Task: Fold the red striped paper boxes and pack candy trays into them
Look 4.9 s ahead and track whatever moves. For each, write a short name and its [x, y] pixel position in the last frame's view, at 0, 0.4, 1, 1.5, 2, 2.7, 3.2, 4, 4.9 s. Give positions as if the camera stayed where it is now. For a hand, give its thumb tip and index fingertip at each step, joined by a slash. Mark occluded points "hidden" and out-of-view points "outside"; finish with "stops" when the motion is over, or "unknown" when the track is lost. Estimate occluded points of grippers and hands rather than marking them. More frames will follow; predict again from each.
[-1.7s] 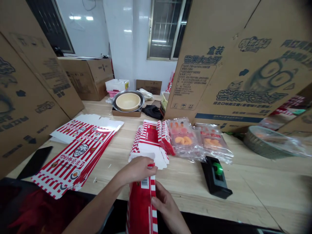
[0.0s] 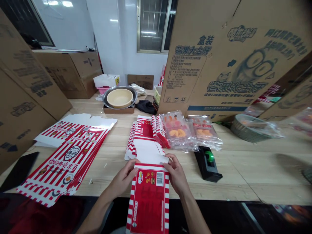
red striped paper box: [149, 200] [148, 204] [149, 208] [153, 209] [150, 208] [153, 211] [153, 212] [157, 212] outside
left hand: [137, 168]/[139, 164] [137, 171]/[141, 167] [138, 173]/[142, 167] [140, 175]/[144, 170] [134, 172]/[137, 167] [140, 178]/[143, 169] [138, 181]/[143, 175] [136, 187]/[138, 182] [168, 216]/[173, 206]
right hand: [163, 162]/[165, 157] [159, 165]/[155, 164] [157, 167]/[152, 168] [155, 164]/[154, 163] [167, 169]/[160, 160] [155, 170]/[154, 168] [156, 178]/[152, 177] [170, 193]/[164, 172] outside/[168, 229]

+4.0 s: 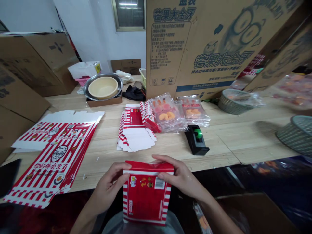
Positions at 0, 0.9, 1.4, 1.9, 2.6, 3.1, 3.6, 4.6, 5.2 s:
red striped paper box: [147, 194] [146, 225] [153, 197] [152, 196] [155, 192] [126, 179] [130, 170] [126, 197] [87, 117]
left hand: [126, 175]/[128, 171] [155, 197]/[161, 185] [149, 201]/[156, 182] [145, 170]/[158, 161] [144, 172]/[152, 161] [125, 141]/[127, 144] [134, 132]/[130, 135] [159, 175]/[156, 176] [81, 122]/[82, 120]
right hand: [158, 175]/[152, 156] [162, 227]/[155, 208] [166, 201]/[163, 181] [163, 169]/[158, 160] [168, 165]/[166, 164] [202, 143]/[204, 146] [204, 154]/[202, 156] [152, 188]/[149, 152] [154, 155]/[151, 152]

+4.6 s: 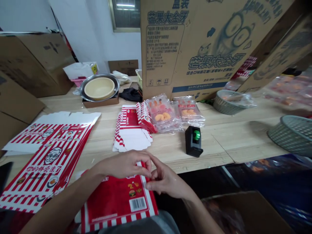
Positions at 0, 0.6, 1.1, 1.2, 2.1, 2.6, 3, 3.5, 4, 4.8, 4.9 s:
red striped paper box: [118, 198] [81, 118] [94, 131] stops
red striped paper box: [132, 122] [132, 122] [130, 121] [128, 119] [125, 178] [133, 171] [136, 176] [137, 182] [135, 186] [134, 194] [133, 194]
left hand: [152, 175]/[149, 176] [74, 123]/[76, 121] [126, 126]/[125, 127] [120, 123]/[120, 122] [131, 147]/[126, 153] [120, 144]/[120, 135] [130, 166]/[118, 146] [127, 164]/[123, 147] [127, 159]/[127, 159] [125, 164]/[123, 151] [125, 166]/[120, 146]
right hand: [146, 189]/[144, 152] [149, 156]/[147, 153] [148, 161]/[145, 160] [149, 161]/[146, 160] [133, 174]/[129, 159] [138, 167]/[137, 162] [145, 160]/[157, 141] [155, 152]/[153, 152] [152, 151]/[154, 147] [141, 153]/[137, 150] [139, 153]/[138, 153]

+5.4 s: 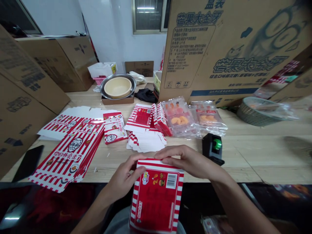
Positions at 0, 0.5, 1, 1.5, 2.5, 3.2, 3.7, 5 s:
red striped paper box: [157, 196] [158, 197] [115, 173] [128, 182] [132, 202] [103, 127] [101, 129] [101, 129]
red striped paper box: [141, 118] [141, 118] [141, 118] [141, 118] [141, 118] [141, 118] [136, 126] [152, 174]
left hand: [142, 167]/[145, 158] [143, 166]/[146, 162] [118, 138]/[119, 138] [139, 151]/[140, 153] [148, 165]/[152, 171] [128, 117]/[125, 113] [124, 135]/[123, 133] [142, 156]/[134, 141]
right hand: [162, 162]/[154, 162] [179, 172]/[172, 169] [222, 154]/[220, 157] [217, 164]/[216, 166] [156, 177]/[148, 182] [163, 165]/[160, 165] [167, 158]/[162, 154] [162, 163]/[161, 154]

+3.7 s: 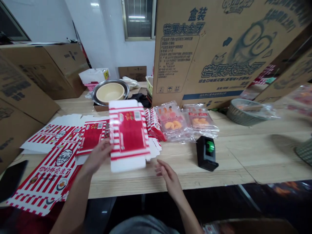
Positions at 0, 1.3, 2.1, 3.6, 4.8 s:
red striped paper box: [129, 135] [146, 185] [150, 200] [153, 211] [153, 210]
left hand: [116, 145]/[116, 142] [135, 166]/[127, 150] [133, 167]/[134, 159] [138, 172]/[141, 169] [144, 176]/[145, 168]
right hand: [162, 166]/[157, 161] [157, 173]/[156, 162] [166, 161]/[164, 149] [166, 175]/[165, 174] [165, 186]/[162, 179]

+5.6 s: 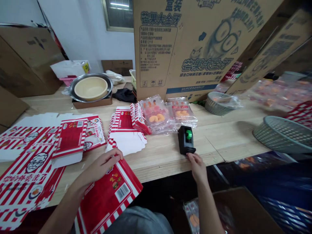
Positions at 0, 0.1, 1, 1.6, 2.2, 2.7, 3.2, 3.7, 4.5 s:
red striped paper box: [107, 198] [110, 199] [113, 211] [130, 165] [124, 183] [122, 188] [131, 192] [130, 196] [135, 198]
clear-wrapped candy tray: [155, 112] [155, 112] [155, 112] [155, 112] [154, 108] [164, 111] [160, 117] [149, 128] [146, 131]
left hand: [121, 156]/[121, 161] [125, 156]/[124, 163] [135, 171]/[135, 176] [112, 165]/[107, 150] [118, 162]/[113, 148] [113, 155]/[115, 152] [120, 155]/[121, 160] [119, 159]/[118, 157] [127, 165]/[128, 164]
right hand: [189, 153]/[188, 155] [189, 153]/[188, 157] [136, 184]/[145, 193] [143, 165]/[149, 144] [160, 115]/[165, 114] [173, 114]/[174, 114] [151, 133]/[153, 129] [146, 143]/[145, 139] [155, 125]/[157, 113]

